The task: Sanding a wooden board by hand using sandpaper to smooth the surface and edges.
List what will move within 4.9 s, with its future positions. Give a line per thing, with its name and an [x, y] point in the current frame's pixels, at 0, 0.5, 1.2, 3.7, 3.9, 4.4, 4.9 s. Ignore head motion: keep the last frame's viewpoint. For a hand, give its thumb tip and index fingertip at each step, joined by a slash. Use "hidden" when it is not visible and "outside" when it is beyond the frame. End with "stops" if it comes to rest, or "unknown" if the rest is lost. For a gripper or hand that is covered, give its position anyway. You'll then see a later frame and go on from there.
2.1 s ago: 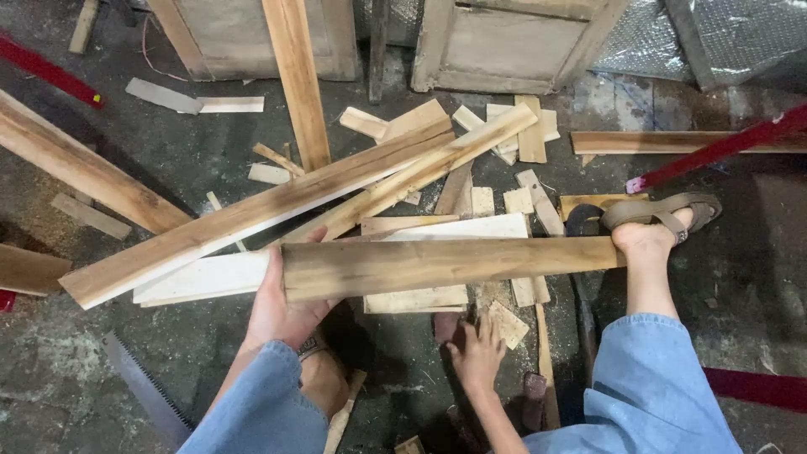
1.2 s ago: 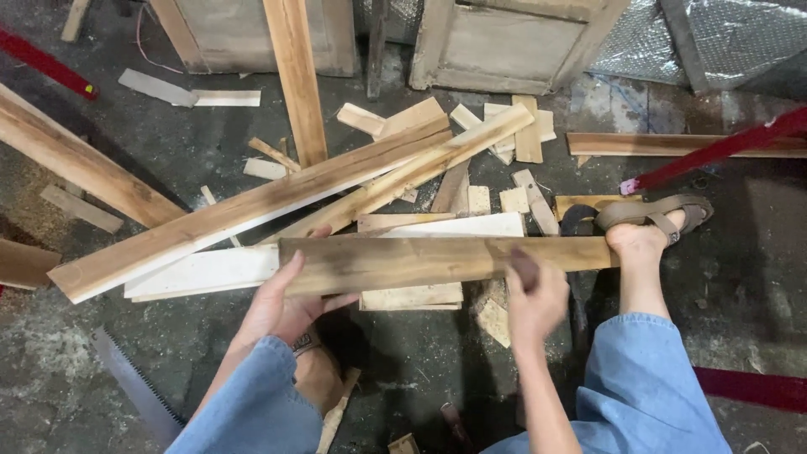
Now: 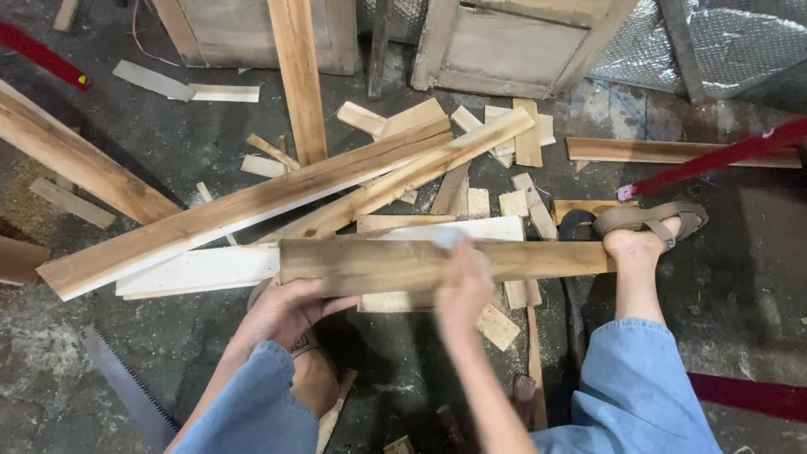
maroon sandpaper with pale backing: [451, 241] [410, 248] [430, 243] [391, 253] [393, 251] [311, 258] [353, 247]
hand saw: [131, 388] [131, 388] [131, 388] hidden outside outside outside
right hand: [455, 256]/[456, 233] [399, 266]/[392, 241] [431, 257]/[431, 227] [385, 277]/[379, 250] [387, 276]/[381, 250] [322, 291]/[307, 259] [344, 269]/[334, 247]

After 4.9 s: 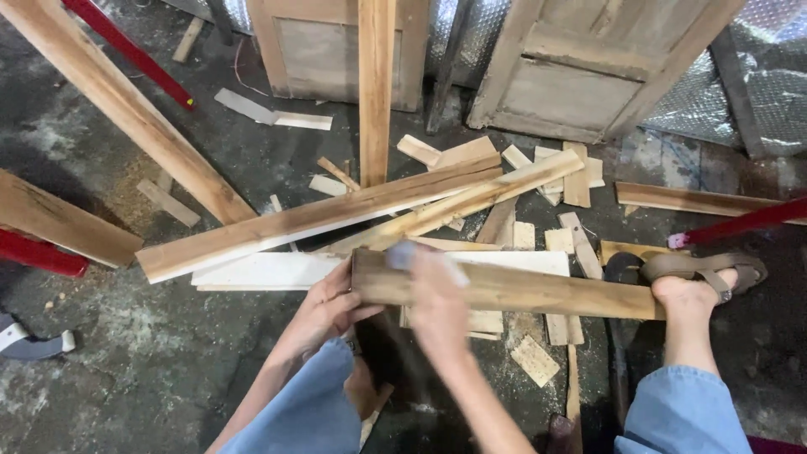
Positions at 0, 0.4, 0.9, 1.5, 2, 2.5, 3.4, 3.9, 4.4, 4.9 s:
brown wooden board: [504, 288] [506, 286] [503, 287] [505, 287] [503, 289] [506, 289] [513, 296] [524, 295] stops
maroon sandpaper with pale backing: [422, 261] [413, 255] [436, 251] [362, 257] [435, 268] [454, 263] [500, 289] [532, 339] [549, 353] [534, 368]
left hand: [365, 298]/[363, 252] [362, 297]/[364, 255] [361, 296]/[360, 249] [359, 305]/[373, 280] [363, 303]/[365, 253] [331, 269]/[369, 257] [381, 255]/[377, 244] [541, 358]/[552, 258] [553, 391]/[549, 299] [539, 363]/[538, 310]
right hand: [413, 281]/[406, 259] [402, 280]/[393, 249] [419, 269]/[412, 246] [366, 279]/[352, 254] [421, 288]/[410, 263] [436, 285]/[433, 262] [499, 315]/[508, 300] [552, 336]/[560, 330] [589, 361]/[584, 335] [498, 384]/[578, 367]

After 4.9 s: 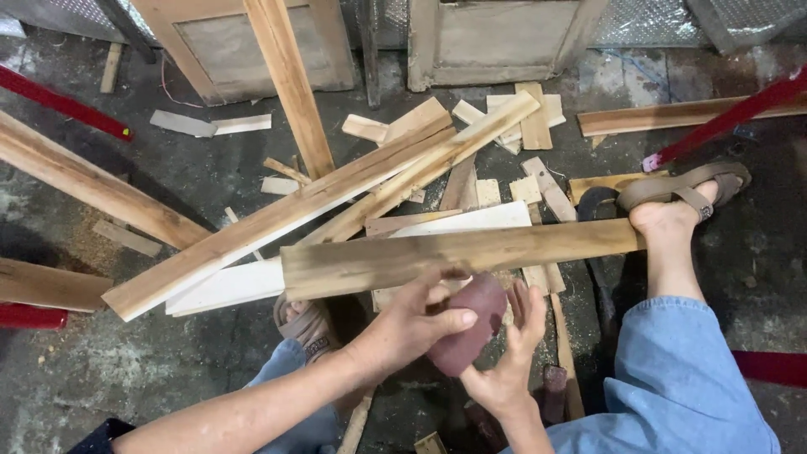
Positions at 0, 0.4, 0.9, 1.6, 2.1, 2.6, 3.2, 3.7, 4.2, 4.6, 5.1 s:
brown wooden board: [460, 252] [460, 252] [439, 249] [437, 245] [438, 246] [452, 249] stops
maroon sandpaper with pale backing: [468, 324] [434, 348] [472, 258] [441, 253] [401, 258] [345, 279] [506, 260] [527, 241] [464, 229] [478, 229] [544, 228]
left hand: [467, 319]/[466, 265] [433, 320]/[442, 324] [310, 232]/[291, 206] [259, 233]/[282, 259] [270, 223]/[288, 245] [282, 240]/[308, 244] [273, 242]/[304, 244] [328, 276]/[324, 252] stops
right hand: [445, 346]/[503, 314] [429, 344]/[438, 321] [472, 273]/[505, 234] [415, 265]/[415, 242] [380, 280]/[378, 250] [351, 296]/[349, 270] [488, 274]/[487, 248] [509, 251]/[510, 233] [448, 241]/[450, 221] [457, 234]/[462, 227] [529, 238]/[528, 223]

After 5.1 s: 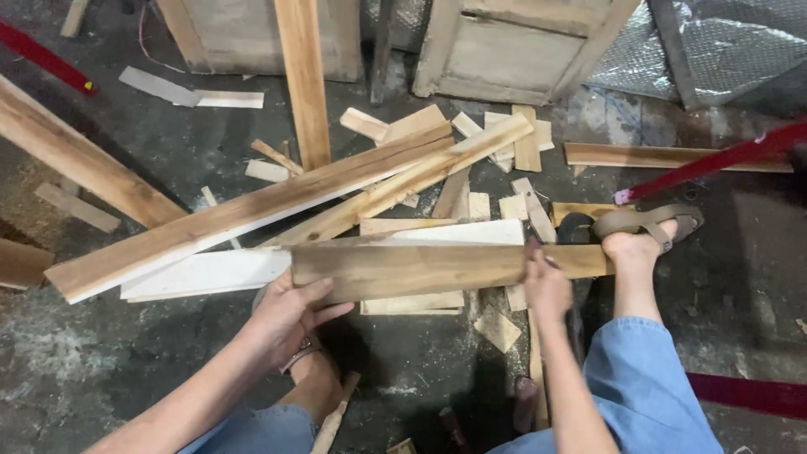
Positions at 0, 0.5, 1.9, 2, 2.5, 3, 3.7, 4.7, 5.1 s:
brown wooden board: [451, 267] [453, 268] [452, 267] [452, 268] [456, 266] [453, 269] [453, 262] [475, 268] [489, 270]
maroon sandpaper with pale backing: [540, 256] [480, 259] [514, 250] [478, 269] [502, 254] [518, 246] [488, 246] [508, 253] [515, 257]
left hand: [330, 284]/[328, 262] [330, 283]/[326, 262] [330, 282]/[325, 260] [330, 282]/[324, 260] [330, 282]/[324, 261] [327, 283]/[328, 272] [325, 280]/[328, 268] [300, 281]/[296, 274] [312, 274]/[302, 267]
right hand: [525, 264]/[524, 249] [477, 260]/[474, 243] [505, 262]/[504, 246] [476, 277]/[474, 255] [495, 265]/[494, 244] [507, 255]/[508, 238] [481, 261]/[481, 239] [504, 266]/[509, 246] [510, 268]/[518, 249]

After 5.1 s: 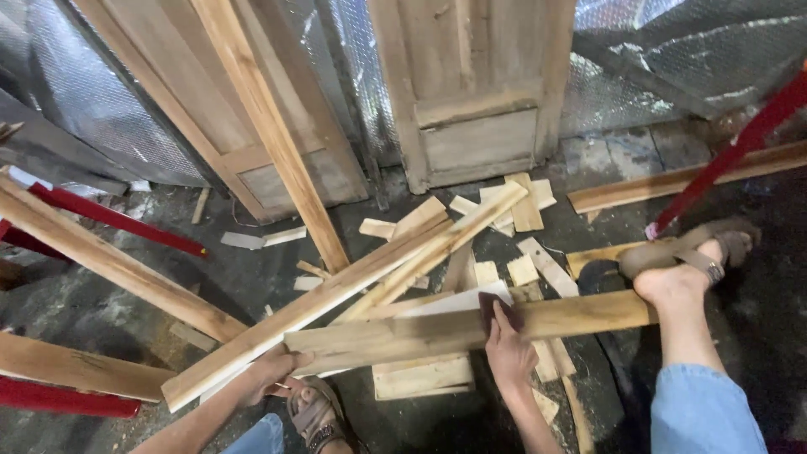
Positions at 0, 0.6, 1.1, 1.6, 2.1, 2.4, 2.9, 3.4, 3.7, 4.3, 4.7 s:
brown wooden board: [472, 329] [446, 330] [426, 329] [420, 335] [420, 330] [410, 332] [408, 336] [409, 335] [416, 334] stops
maroon sandpaper with pale backing: [499, 313] [495, 308] [397, 301] [338, 352] [328, 312] [306, 331] [290, 317] [273, 327] [285, 330] [337, 327] [317, 338]
left hand: [310, 356]/[308, 353] [299, 376]/[283, 351] [288, 377]/[283, 352] [292, 373]/[288, 350] [293, 373]/[280, 354] [288, 367]/[282, 351] [286, 376]/[280, 354] [291, 364]/[289, 345] [295, 361]/[293, 348] [293, 385]/[299, 362] [294, 383]/[299, 359]
right hand: [496, 325]/[501, 305] [495, 320]/[493, 302] [397, 318]/[396, 297] [353, 359]/[343, 328] [330, 329]/[326, 308] [318, 354]/[307, 333] [292, 339]/[285, 321] [280, 342]/[270, 326] [294, 344]/[285, 327] [336, 330]/[341, 313] [329, 352]/[325, 330]

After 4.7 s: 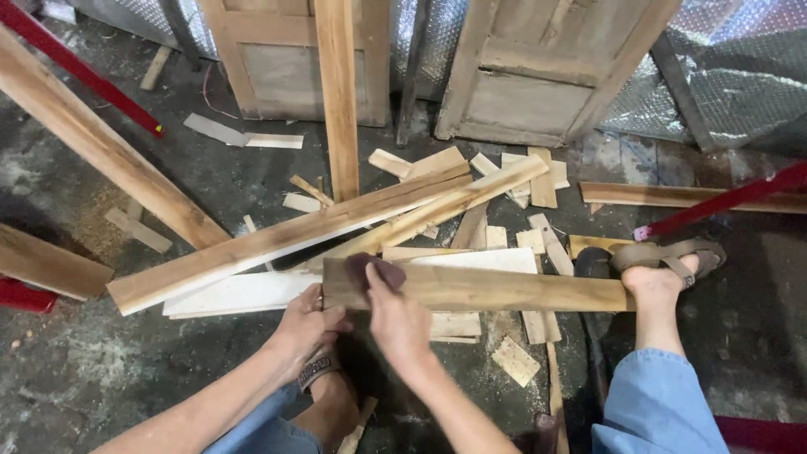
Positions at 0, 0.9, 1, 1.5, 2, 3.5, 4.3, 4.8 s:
maroon sandpaper with pale backing: [375, 272] [342, 277] [344, 269] [411, 271] [408, 282] [527, 303] stops
left hand: [340, 314]/[342, 290] [329, 312]/[330, 283] [325, 311]/[328, 280] [343, 259]/[339, 259] [377, 259]/[359, 270] [322, 131]/[304, 135] [397, 200]/[373, 202] [322, 266]/[302, 260]
right hand: [382, 289]/[380, 265] [339, 293]/[330, 258] [347, 292]/[334, 259] [406, 284]/[401, 252] [411, 303]/[410, 273] [655, 255]/[630, 249] [685, 373]/[705, 357] outside

